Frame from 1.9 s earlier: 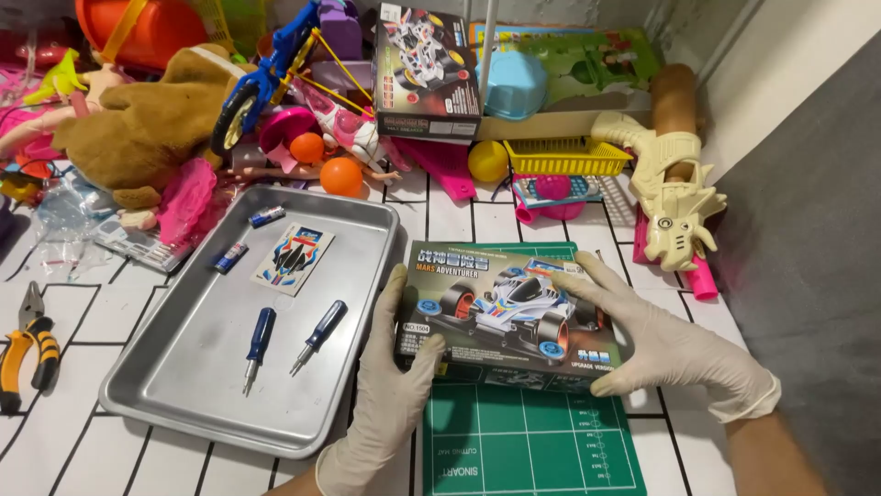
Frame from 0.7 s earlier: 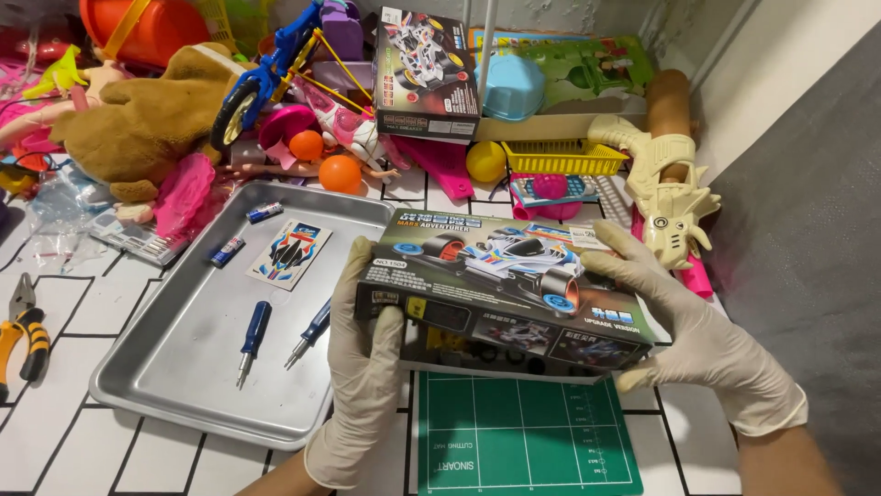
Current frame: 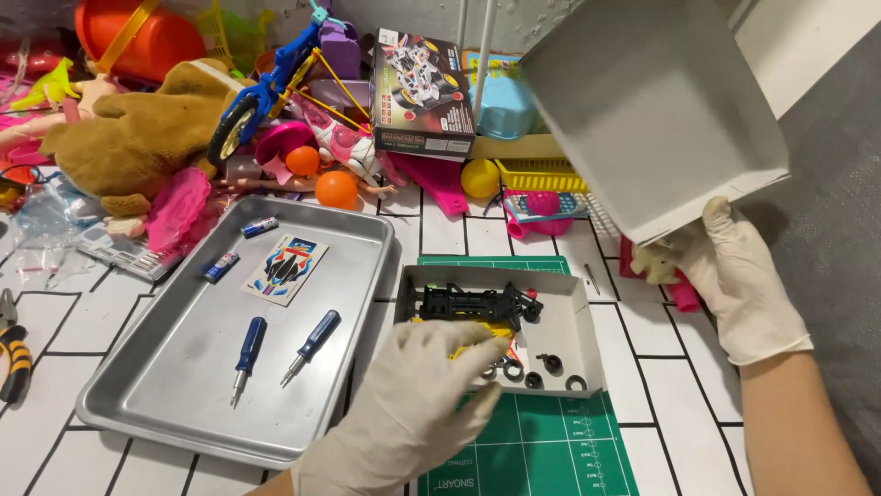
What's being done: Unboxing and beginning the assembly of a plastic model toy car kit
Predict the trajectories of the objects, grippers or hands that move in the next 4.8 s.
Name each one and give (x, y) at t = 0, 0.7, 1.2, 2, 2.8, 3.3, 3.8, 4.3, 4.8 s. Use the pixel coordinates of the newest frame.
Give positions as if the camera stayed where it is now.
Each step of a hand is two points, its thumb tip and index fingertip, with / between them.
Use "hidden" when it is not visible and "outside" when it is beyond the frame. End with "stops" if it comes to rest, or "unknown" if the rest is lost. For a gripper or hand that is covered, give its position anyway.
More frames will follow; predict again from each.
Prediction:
printed toy car box lid: (652, 110) (656, 101) (612, 111) stops
grey cardboard box base: (501, 331) (501, 331) (501, 331) (498, 328) (498, 309) (344, 224) (211, 223) (211, 228) (204, 230)
black plastic car chassis: (468, 303) (468, 303) (468, 303) (468, 303) (461, 281) (309, 208) (189, 208) (241, 212) (281, 220)
yellow plastic car body: (475, 332) (475, 332) (475, 332) (475, 332) (452, 328) (313, 259) (199, 254) (231, 253) (249, 236)
bunch of small black wheels and parts: (542, 371) (542, 371) (542, 371) (542, 371) (530, 359) (402, 265) (278, 259) (268, 266) (235, 274)
left hand: (492, 383)/(505, 340) (463, 382)/(493, 369) (380, 316)/(358, 328) (401, 331)/(391, 327) (388, 301)/(386, 307) (230, 241)/(258, 219) (112, 242)/(117, 236) (132, 243)/(120, 214) (134, 244)/(107, 206)
right hand: (715, 203)/(656, 188) (679, 128)/(666, 142) (662, 170)/(660, 162) (573, 322)/(581, 286) (608, 288)/(602, 265) (599, 280)/(578, 273) (585, 293)/(569, 283) stops

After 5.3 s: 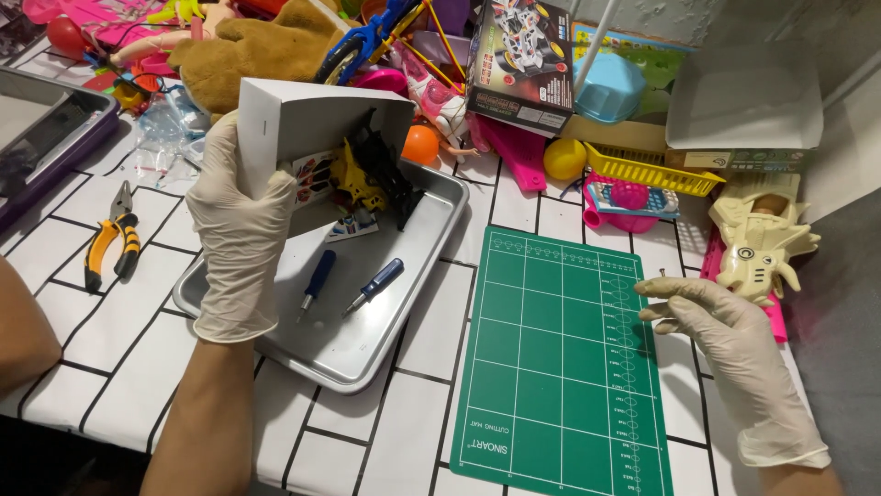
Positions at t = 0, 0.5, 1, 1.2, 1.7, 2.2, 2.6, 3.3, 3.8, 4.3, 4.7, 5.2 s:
grey cardboard box base: (322, 149) (330, 143) (324, 135) (321, 127) (310, 111) (348, 143) (504, 267) (691, 170) (765, 115) stops
yellow plastic car body: (355, 176) (357, 178) (349, 189) (383, 210) stops
red and orange sticker sheet with white back: (314, 176) (321, 170) (334, 187) (339, 194) (347, 191) (347, 191) (347, 191) (347, 191) (347, 191) (347, 191) (347, 191) (344, 207)
left hand: (285, 167)/(251, 116) (307, 169)/(264, 114) (292, 178)/(274, 122) (295, 193)/(274, 124) (282, 165)/(236, 122) (245, 155)/(229, 111) (402, 207)/(413, 191) (413, 219)/(405, 174) (419, 231)/(406, 187) (396, 228)/(386, 237) (371, 224)/(362, 225) (334, 212)/(315, 188)
right hand: (667, 298)/(644, 287) (664, 299)/(642, 286) (665, 299)/(645, 288) (666, 299)/(645, 285) (662, 299)/(643, 287) (660, 299)/(644, 284) (642, 348)/(678, 246) (795, 258)/(806, 239) (811, 216)/(846, 184) (735, 218)/(754, 180) (751, 225)/(764, 186) (633, 313)/(624, 296)

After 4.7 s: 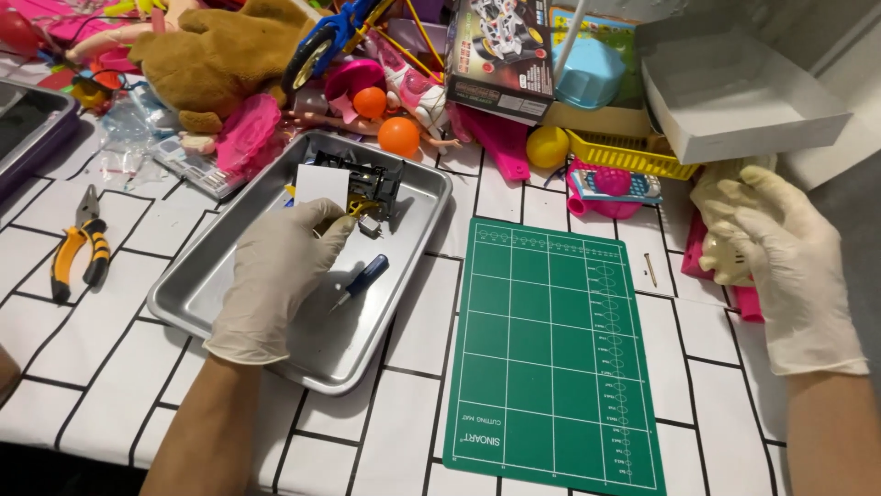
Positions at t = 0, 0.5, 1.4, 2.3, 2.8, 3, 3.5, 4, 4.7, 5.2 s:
red and orange sticker sheet with white back: (322, 187) (322, 205) (328, 198) (299, 241) (282, 267) (259, 243) stops
left hand: (352, 221)/(342, 223) (313, 210)/(292, 186) (311, 226)/(295, 180) (245, 216)/(257, 203) (299, 228)/(290, 201) (357, 258)/(373, 224) (351, 234)/(365, 205) (361, 245)/(363, 237) (367, 247)/(372, 221) (367, 241)/(364, 233)
right hand: (732, 209)/(744, 169) (619, 300)/(610, 284) (611, 307)/(606, 285) (619, 301)/(615, 279) stops

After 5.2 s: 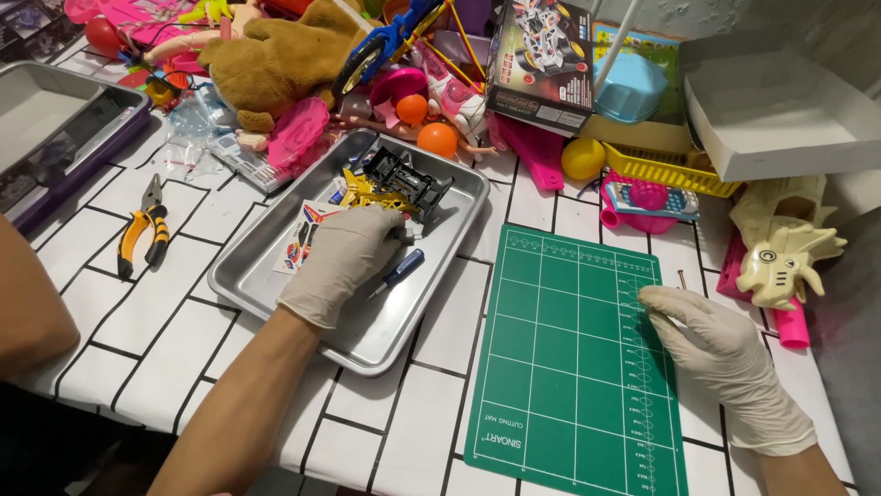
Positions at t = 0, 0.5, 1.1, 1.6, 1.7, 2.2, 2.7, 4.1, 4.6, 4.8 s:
left hand: (402, 239)/(399, 232) (395, 239)/(396, 235) (398, 244)/(396, 240) (395, 245)/(396, 242) (395, 245)/(394, 245) (399, 240)/(389, 221) (397, 234)/(401, 219) (405, 227)/(416, 219) (389, 196)/(410, 142) (398, 199)/(416, 144)

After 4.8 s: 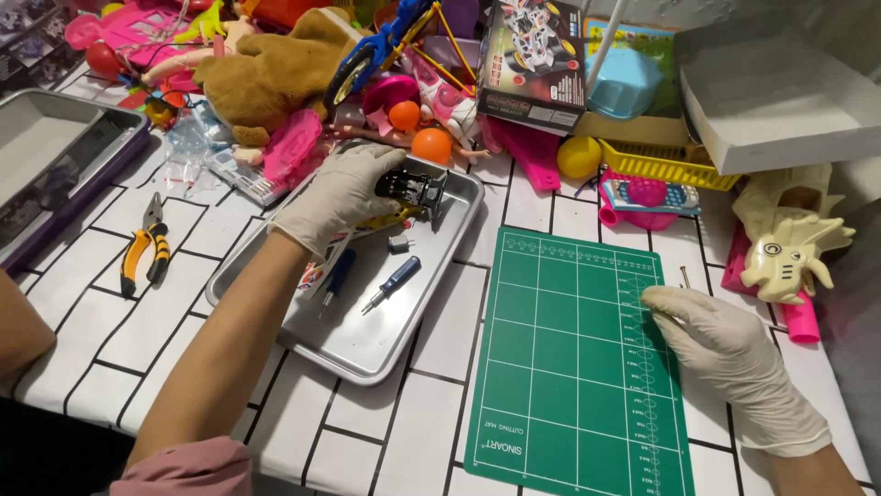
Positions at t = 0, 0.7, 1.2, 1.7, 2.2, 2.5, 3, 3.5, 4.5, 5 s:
black plastic car chassis: (407, 189) (439, 152) (503, 165) (581, 164) (594, 229) (543, 299) (537, 309) (550, 314) (543, 320) (540, 320)
left hand: (393, 207)/(408, 151) (425, 185)/(421, 139) (495, 189)/(480, 157) (573, 188)/(552, 160) (598, 255)/(583, 221) (534, 306)/(528, 249) (539, 316)/(520, 261) (535, 391)/(540, 293) (530, 341)/(537, 323) (533, 337)/(534, 325)
right hand: (656, 315)/(647, 300) (658, 312)/(656, 291) (614, 338)/(613, 315) (311, 491)/(287, 472) (425, 462)/(390, 424) (604, 323)/(613, 269) (549, 386)/(554, 303) (559, 382)/(563, 309) (561, 383)/(557, 330) (563, 379)/(555, 337)

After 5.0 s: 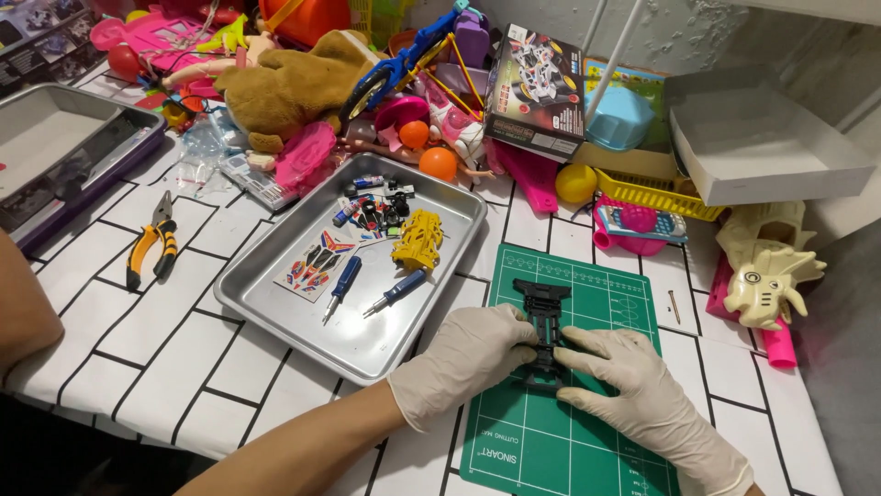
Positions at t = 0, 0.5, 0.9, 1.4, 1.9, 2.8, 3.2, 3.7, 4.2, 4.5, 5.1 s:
left hand: (534, 351)/(535, 341) (534, 353)/(537, 342) (534, 351)/(538, 340) (533, 351)/(538, 349) (535, 355)/(536, 348) (527, 358)/(534, 354) (465, 216)/(478, 183) (379, 192)/(390, 197) (387, 222)/(399, 216) (390, 229)/(404, 217) (382, 216)/(397, 216)
right hand: (561, 395)/(555, 353) (562, 397)/(555, 355) (561, 395)/(549, 343) (554, 368)/(551, 351) (552, 365)/(550, 352) (555, 370)/(553, 354) (567, 362)/(561, 344) (581, 359)/(576, 331) (584, 363)/(579, 339) stops

